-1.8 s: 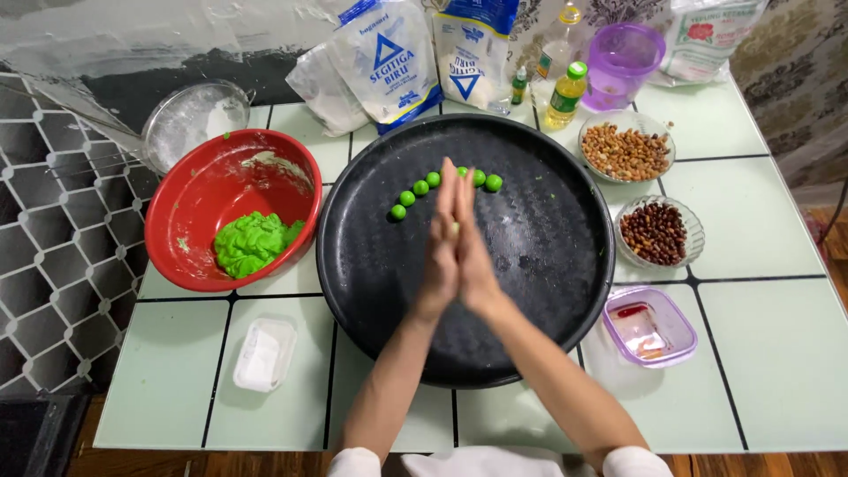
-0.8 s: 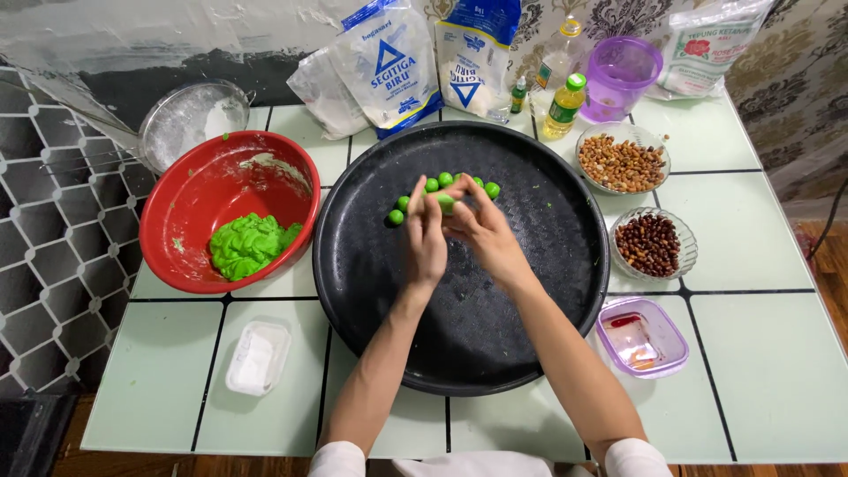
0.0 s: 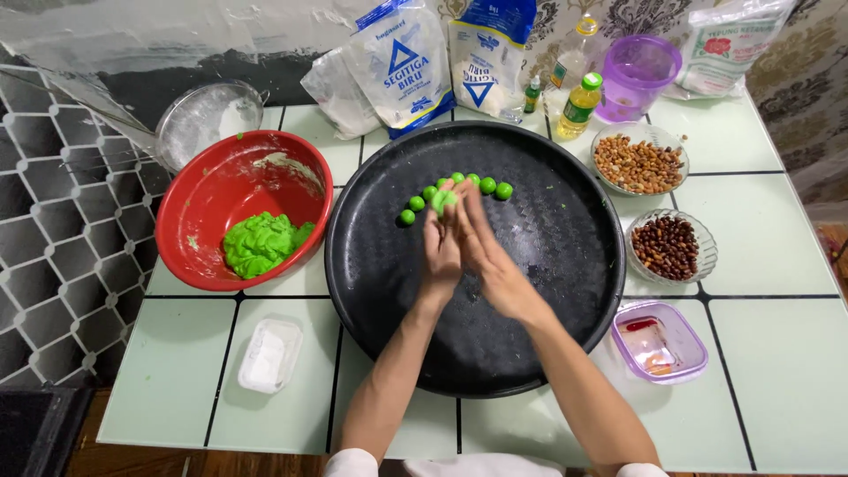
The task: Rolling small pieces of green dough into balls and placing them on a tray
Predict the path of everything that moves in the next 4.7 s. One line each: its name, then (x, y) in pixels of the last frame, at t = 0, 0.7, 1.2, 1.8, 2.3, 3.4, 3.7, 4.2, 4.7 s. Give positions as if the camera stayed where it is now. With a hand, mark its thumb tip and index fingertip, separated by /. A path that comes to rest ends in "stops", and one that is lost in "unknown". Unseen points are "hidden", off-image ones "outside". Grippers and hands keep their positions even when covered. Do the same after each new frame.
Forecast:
small piece of green dough: (444, 200) (473, 216) (444, 210) (492, 223) (438, 216) (419, 209) hidden hidden hidden
left hand: (456, 200)/(453, 177) (448, 204)/(470, 202) (435, 190)/(469, 198) (466, 206)/(486, 201) (429, 195)/(472, 193) (398, 201)/(446, 207) (474, 234)/(490, 215) (472, 232)/(481, 190) (465, 255)/(474, 179)
right hand: (466, 234)/(467, 187) (481, 227)/(490, 176) (492, 215)/(479, 192) (480, 233)/(487, 179) (475, 232)/(464, 197) (474, 236)/(459, 207) (514, 197)/(502, 168) (494, 221)/(516, 154) (490, 215)/(515, 145)

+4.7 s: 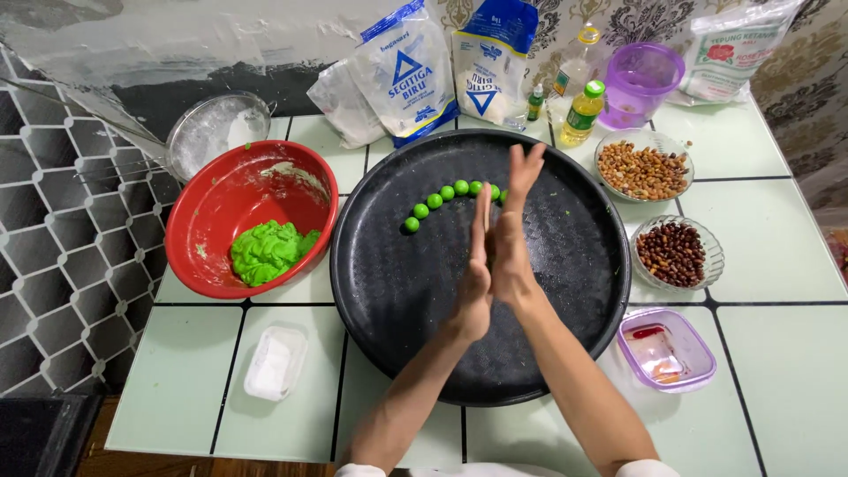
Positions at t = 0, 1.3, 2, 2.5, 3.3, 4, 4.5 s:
left hand: (470, 263)/(479, 189) (508, 228)/(513, 201) (460, 208)/(474, 195) (449, 201)/(478, 195) (451, 198)/(467, 176) (467, 200)/(464, 184) (463, 206)/(483, 187)
right hand: (494, 224)/(519, 155) (575, 195)/(597, 147) (482, 219)/(480, 193) (487, 212)/(488, 178) (469, 212)/(473, 177) (487, 212)/(480, 180) (477, 216)/(481, 182)

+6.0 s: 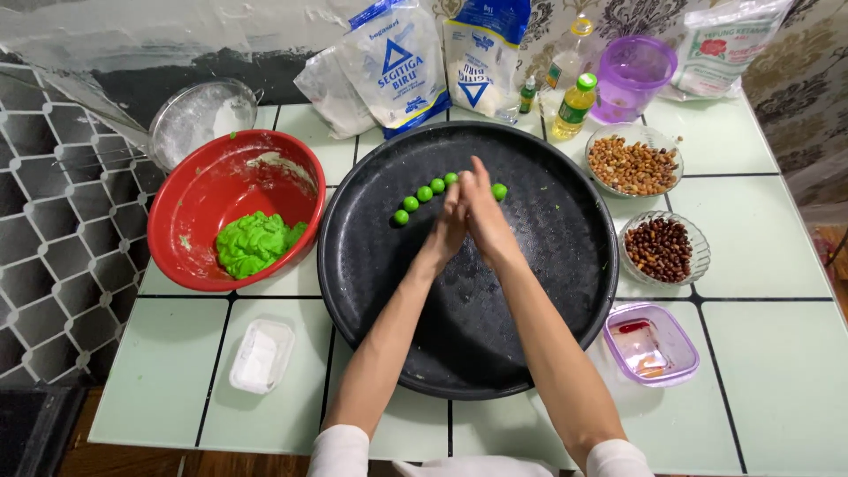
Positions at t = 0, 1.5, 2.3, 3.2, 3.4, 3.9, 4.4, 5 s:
small piece of green dough: hidden (437, 212) (445, 211) hidden hidden hidden hidden (457, 250)
left hand: (457, 181)/(468, 176) (445, 206)/(446, 171) (418, 194)/(450, 211) (426, 191)/(455, 183) (431, 207)/(454, 185) (431, 209)/(465, 176) (421, 221)/(467, 182) (453, 208)/(463, 160)
right hand: (465, 173)/(473, 153) (449, 201)/(441, 181) (472, 185)/(461, 169) (453, 208)/(457, 165) (493, 174)/(502, 126) (476, 177)/(499, 121) (483, 186)/(505, 129) (467, 219)/(480, 172)

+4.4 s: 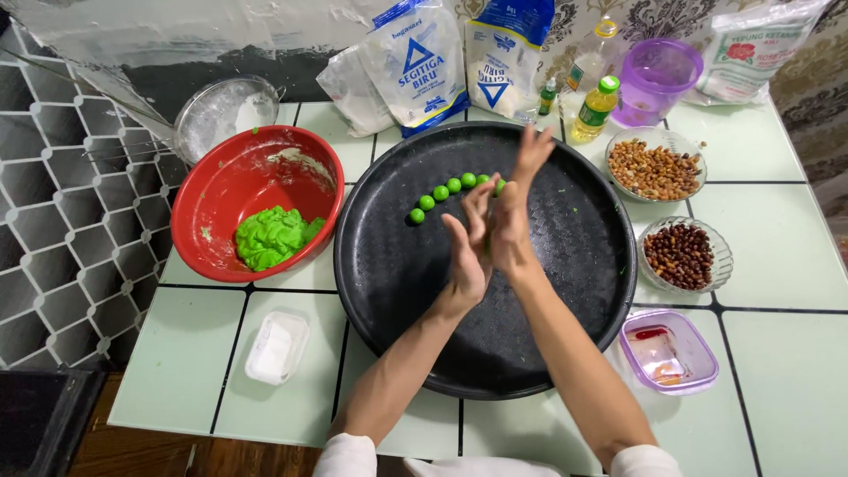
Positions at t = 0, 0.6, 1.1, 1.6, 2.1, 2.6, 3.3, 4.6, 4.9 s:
small piece of green dough: hidden (478, 247) (492, 233) (504, 220) (485, 201) (497, 193) (485, 213) (468, 202) (483, 214)
left hand: (442, 218)/(488, 180) (477, 204)/(487, 157) (490, 199)/(480, 143) (507, 218)/(517, 199) (473, 193)/(499, 195) (482, 201)/(495, 179) (497, 211)/(493, 184) (462, 195)/(482, 200) (477, 204)/(497, 213)
right hand: (506, 184)/(530, 128) (489, 217)/(502, 171) (522, 194)/(529, 148) (562, 153)/(561, 134) (480, 211)/(487, 174) (506, 182)/(508, 156) (485, 223)/(492, 177) (501, 213)/(494, 181) (485, 222)/(486, 183)

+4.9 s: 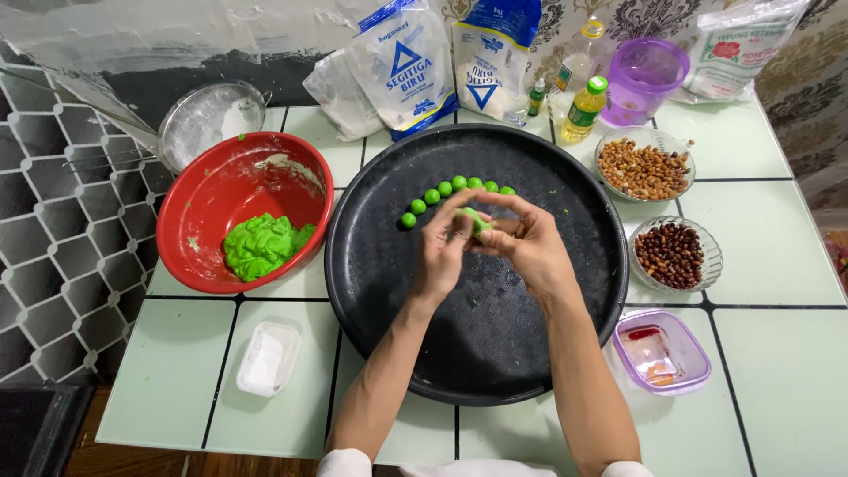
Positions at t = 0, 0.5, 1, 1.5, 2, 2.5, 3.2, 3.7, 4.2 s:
small piece of green dough: (474, 221) (444, 200) (476, 240) (481, 218) (472, 214) (445, 212) (473, 225) (452, 200) (478, 217)
left hand: (469, 211)/(489, 220) (457, 199)/(471, 191) (476, 230)/(479, 192) (481, 227)/(493, 201) (464, 214)/(474, 203) (447, 208)/(458, 201) (472, 224)/(476, 194) (460, 207)/(458, 179) (482, 220)/(486, 201)
right hand: (477, 228)/(477, 189) (488, 213)/(489, 174) (479, 221)/(473, 186) (495, 219)/(492, 188) (492, 212)/(491, 178) (513, 217)/(508, 176) (466, 236)/(475, 188) (465, 227)/(468, 177) (479, 224)/(491, 185)

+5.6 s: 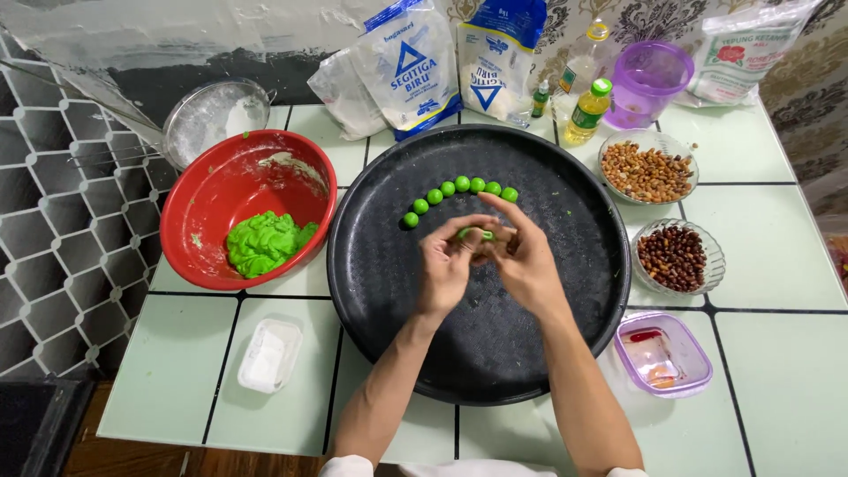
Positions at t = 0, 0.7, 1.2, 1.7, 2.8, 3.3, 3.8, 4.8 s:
small piece of green dough: (474, 235) hidden hidden hidden (485, 265) hidden hidden (484, 214)
left hand: (477, 226)/(489, 212) (421, 200)/(447, 194) (420, 219)/(434, 160) (458, 196)/(462, 151) (478, 211)/(514, 181) (478, 232)/(495, 169) (485, 232)/(505, 170) (467, 203)/(480, 189)
right hand: (481, 243)/(483, 195) (501, 233)/(482, 208) (470, 229)/(476, 176) (478, 268)/(501, 189) (505, 232)/(522, 160) (494, 250)/(514, 180) (531, 239)/(537, 176) (495, 216)/(503, 178)

